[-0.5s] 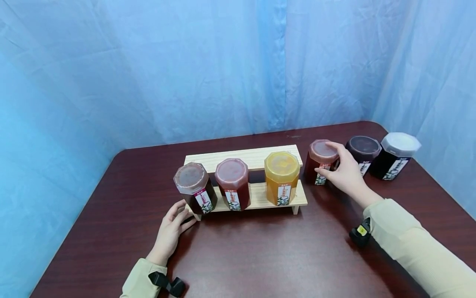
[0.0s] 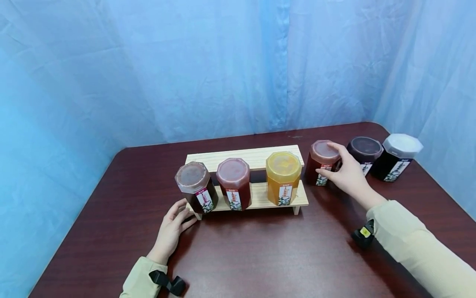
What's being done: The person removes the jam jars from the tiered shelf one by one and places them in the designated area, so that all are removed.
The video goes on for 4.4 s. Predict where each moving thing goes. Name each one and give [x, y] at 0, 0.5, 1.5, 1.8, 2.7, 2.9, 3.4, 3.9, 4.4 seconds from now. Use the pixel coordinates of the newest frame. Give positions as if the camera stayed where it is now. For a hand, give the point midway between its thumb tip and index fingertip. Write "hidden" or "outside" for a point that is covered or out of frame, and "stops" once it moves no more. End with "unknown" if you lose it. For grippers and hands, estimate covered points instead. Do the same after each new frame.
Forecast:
right hand: [326, 156] [329, 161] [330, 171] [325, 173] [298, 170] [294, 171] [285, 174] stops

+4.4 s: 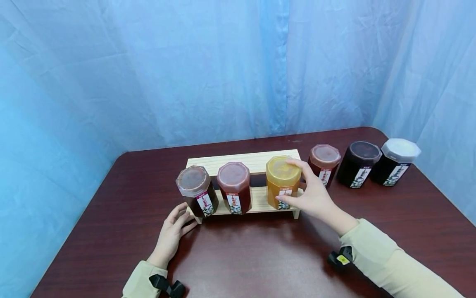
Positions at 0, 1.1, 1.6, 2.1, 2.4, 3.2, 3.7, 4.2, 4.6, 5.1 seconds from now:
yellow jam jar: [283, 183] [283, 183] [286, 182] [302, 181] [320, 182] [365, 194] [399, 195] [413, 193] [419, 193] [421, 192]
right hand: [285, 178] [286, 178] [289, 179] [305, 180] [323, 183] [368, 193] [402, 192] [416, 188] [422, 187] [428, 185]

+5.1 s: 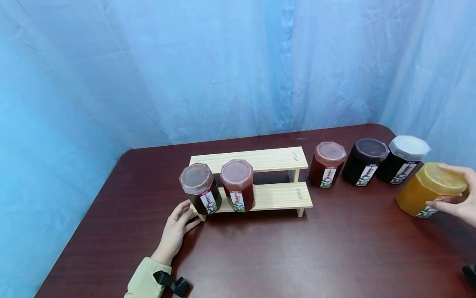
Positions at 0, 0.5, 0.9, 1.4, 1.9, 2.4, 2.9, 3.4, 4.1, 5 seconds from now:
right hand: [437, 184] [436, 182] [436, 182] [434, 181] [433, 178] [438, 166] [418, 161] [370, 168] [301, 174] [249, 185]

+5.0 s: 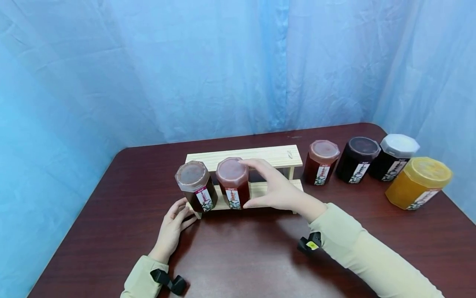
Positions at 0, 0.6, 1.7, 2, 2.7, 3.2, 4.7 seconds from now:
red jam jar with pinkish lid: [234, 183] [234, 183] [234, 183] [234, 183] [241, 188] [253, 190] [309, 186]
right hand: [245, 183] [240, 185] [240, 182] [239, 182] [247, 187] [258, 189] [315, 186]

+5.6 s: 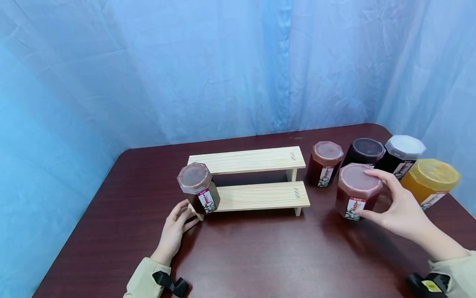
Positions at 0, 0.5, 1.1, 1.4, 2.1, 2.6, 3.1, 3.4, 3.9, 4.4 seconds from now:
red jam jar with pinkish lid: [358, 191] [371, 193] [375, 191] [378, 189] [382, 189] stops
right hand: [363, 192] [374, 194] [379, 191] [381, 188] [389, 188] [387, 187] [388, 184] [389, 184] [388, 183] [399, 189]

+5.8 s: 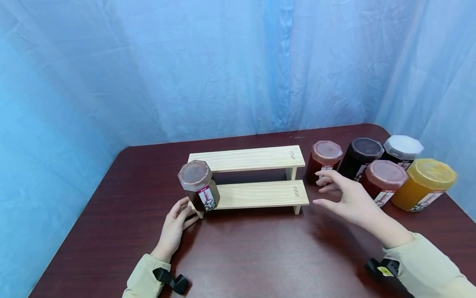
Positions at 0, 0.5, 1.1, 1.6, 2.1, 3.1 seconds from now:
right hand: [317, 188] [289, 185] [262, 181] [242, 178] [218, 181] [206, 188]

